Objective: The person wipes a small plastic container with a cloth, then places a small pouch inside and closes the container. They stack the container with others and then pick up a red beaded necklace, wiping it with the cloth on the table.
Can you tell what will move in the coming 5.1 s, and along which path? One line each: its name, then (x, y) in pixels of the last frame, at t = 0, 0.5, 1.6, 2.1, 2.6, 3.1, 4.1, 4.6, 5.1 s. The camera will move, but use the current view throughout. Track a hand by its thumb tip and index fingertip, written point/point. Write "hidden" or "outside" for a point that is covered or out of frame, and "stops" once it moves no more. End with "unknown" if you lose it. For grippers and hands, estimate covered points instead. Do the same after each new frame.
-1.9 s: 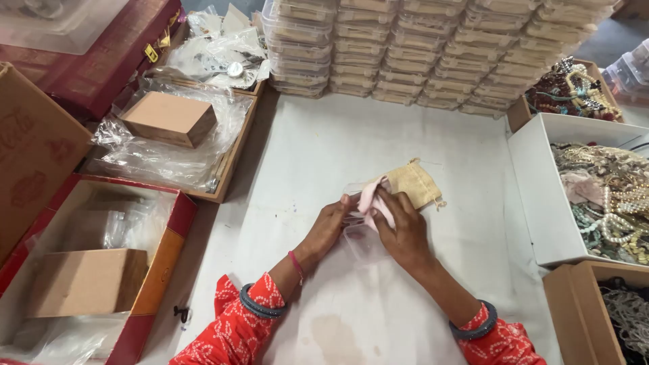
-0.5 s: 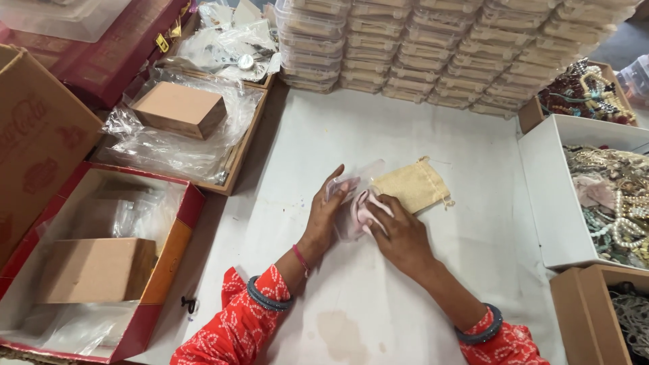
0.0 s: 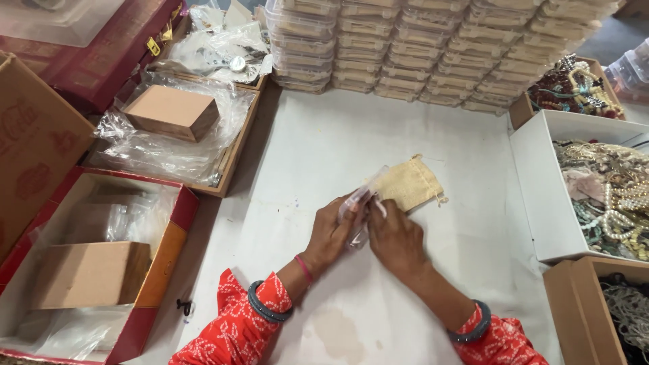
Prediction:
small clear plastic container: (361, 208) (366, 213) (349, 204) (333, 192) (333, 189) (363, 218) (348, 199) (326, 191) (354, 194)
pink cloth: (374, 208) (364, 269) (360, 241) (376, 203) (383, 215) (374, 238) (383, 211) (326, 253) (351, 221)
left hand: (356, 202)/(364, 190) (363, 209)/(365, 184) (346, 195)/(362, 183) (327, 184)/(338, 176) (327, 182)/(341, 175) (355, 206)/(358, 179) (338, 185)/(354, 184) (317, 181)/(328, 172) (337, 190)/(361, 200)
right hand: (373, 219)/(374, 205) (353, 247)/(344, 237) (374, 228)/(353, 229) (370, 216)/(376, 197) (389, 220)/(391, 202) (387, 232)/(373, 216) (392, 213)/(392, 186) (344, 255)/(326, 245) (349, 236)/(341, 228)

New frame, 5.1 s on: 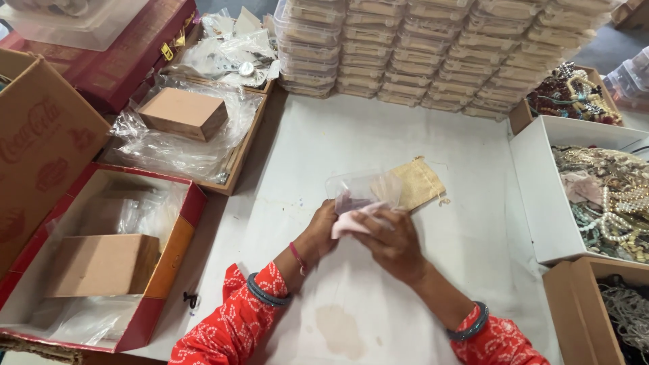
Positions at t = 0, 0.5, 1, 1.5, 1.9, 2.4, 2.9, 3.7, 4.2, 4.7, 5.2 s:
small clear plastic container: (360, 195) (353, 207) (353, 211) (354, 207) (353, 205) (362, 212) (363, 210) (361, 213) (359, 216) (355, 213) (361, 214)
pink cloth: (357, 220) (432, 190) (367, 199) (375, 199) (404, 192) (378, 199) (378, 193) (383, 198) (378, 206) (356, 213) (377, 191)
left hand: (343, 191)/(366, 201) (332, 208)/(350, 179) (350, 216)/(351, 171) (354, 215)/(350, 179) (351, 200)/(348, 184) (350, 193)/(362, 185) (342, 188)/(363, 185) (340, 187)/(358, 188) (347, 191)/(359, 182) (350, 192)/(357, 177) (339, 185)/(352, 178)
right hand: (355, 234)/(347, 226) (438, 191)/(435, 179) (379, 214)/(364, 202) (383, 213)/(371, 195) (402, 201)/(398, 185) (384, 213)/(376, 193) (383, 206)/(380, 186) (387, 213)/(377, 197) (381, 220)/(378, 204) (363, 228)/(352, 213) (391, 208)/(382, 185)

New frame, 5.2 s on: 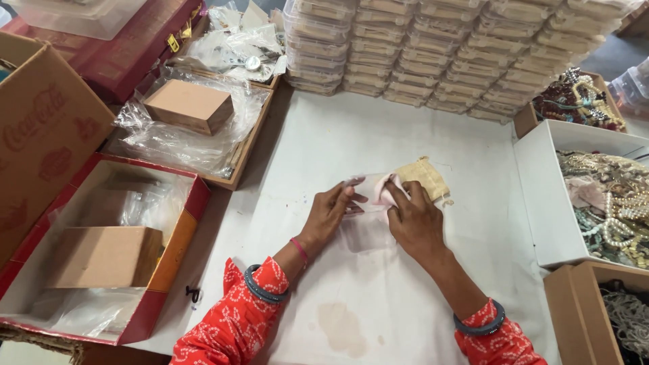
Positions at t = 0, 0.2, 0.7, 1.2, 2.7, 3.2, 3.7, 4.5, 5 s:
small clear plastic container: (367, 214) (365, 214) (353, 199) (374, 203) (362, 200) (387, 232) (351, 188) (357, 191) (368, 193)
pink cloth: (384, 191) (384, 202) (384, 203) (361, 224) (385, 234) (380, 258) (368, 260) (408, 205) (380, 215)
left hand: (347, 184)/(359, 178) (353, 189)/(361, 180) (326, 172)/(337, 164) (362, 199)/(364, 174) (345, 181)/(354, 184) (379, 211)/(388, 197) (343, 186)/(353, 195) (345, 184)/(353, 198) (362, 197)/(364, 220)
right hand: (398, 208)/(389, 185) (392, 216)/(385, 197) (391, 214)/(381, 197) (355, 233)/(351, 222) (404, 213)/(387, 198) (378, 218)/(366, 202) (361, 232)/(352, 229) (389, 208)/(408, 184) (369, 227)/(381, 199)

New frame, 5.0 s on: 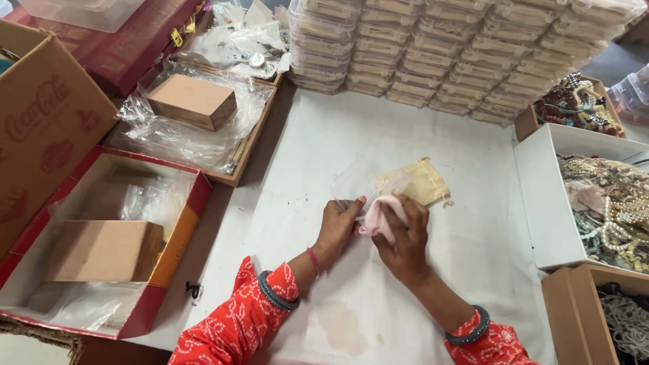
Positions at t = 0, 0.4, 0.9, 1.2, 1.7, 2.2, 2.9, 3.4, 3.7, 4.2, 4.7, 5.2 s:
small clear plastic container: (368, 195) (367, 193) (363, 201) (356, 201) (361, 211) (361, 212) (365, 213) (365, 212) (365, 212) (362, 216) (358, 210) (359, 203)
pink cloth: (381, 217) (361, 223) (409, 203) (433, 197) (388, 201) (371, 201) (390, 210) (379, 199) (380, 197) (397, 199) (351, 204) (347, 210)
left hand: (362, 198)/(364, 221) (357, 200)/(365, 206) (364, 206)/(361, 218) (349, 196)/(333, 190) (359, 229)/(357, 187) (361, 232)/(351, 171) (360, 233)/(353, 169) (361, 231)/(356, 174) (364, 231)/(359, 175) (345, 184)/(357, 172) (328, 178)/(364, 180) (333, 178)/(365, 169)
right hand: (369, 229)/(382, 201) (359, 233)/(351, 226) (410, 196)/(417, 173) (444, 184)/(449, 167) (389, 198)/(391, 181) (378, 209)/(371, 197) (398, 216)/(385, 206) (385, 203)/(375, 194) (387, 206)/(378, 195) (400, 197)/(400, 181) (360, 211)/(354, 195) (351, 220)/(341, 204)

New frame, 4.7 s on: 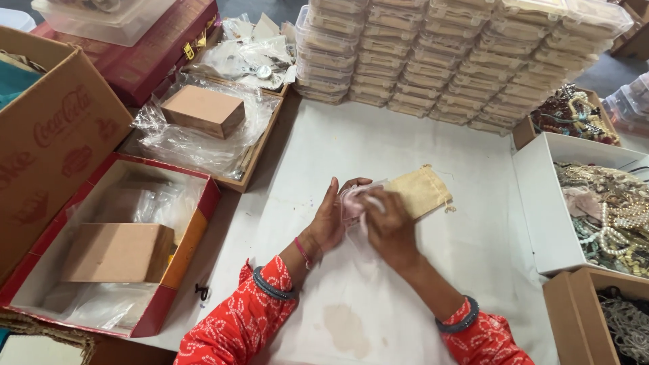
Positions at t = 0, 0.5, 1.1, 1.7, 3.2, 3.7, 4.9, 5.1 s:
pink cloth: (356, 206) (352, 211) (385, 194) (353, 227) (387, 197) hidden (375, 205) (377, 201)
left hand: (334, 180)/(369, 183) (339, 181)/(369, 173) (348, 182)/(371, 179) (345, 184)/(365, 173) (351, 184)/(372, 179) (359, 189)/(376, 186) (364, 238)/(338, 173) (365, 237)/(337, 173)
right hand: (365, 213)/(359, 197) (355, 222)/(346, 205) (389, 205)/(381, 186) (357, 230)/(351, 219) (389, 207)/(382, 193) (356, 231)/(354, 226) (373, 219)/(371, 200) (376, 209)/(374, 192)

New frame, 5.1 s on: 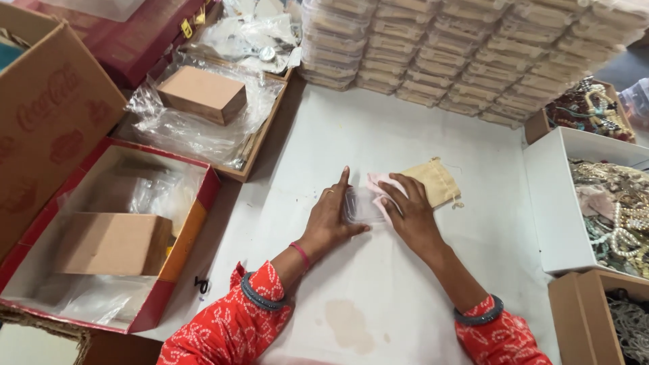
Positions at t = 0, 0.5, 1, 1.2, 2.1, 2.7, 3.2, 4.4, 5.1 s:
small clear plastic container: (366, 205) (367, 206) (369, 207) (369, 206) (377, 219) (381, 219) (377, 208) (355, 187) (363, 194)
pink cloth: (383, 194) (373, 208) (375, 208) (400, 207) (375, 220) (381, 218) (411, 214) (374, 239) (434, 234)
left hand: (369, 231)/(343, 165) (368, 232)/(341, 162) (367, 230)/(343, 162) (372, 223)/(342, 170) (373, 232)/(365, 177) (374, 233)/(372, 179) (370, 225)/(357, 172) (345, 192)/(346, 183) (346, 191)/(351, 178)
right hand: (382, 203)/(380, 184) (383, 224)/(373, 211) (379, 220)/(373, 210) (402, 216)/(397, 201) (380, 229)/(371, 221) (389, 226)/(373, 217) (405, 215)/(412, 192) (367, 240)/(374, 212) (445, 247)/(436, 231)

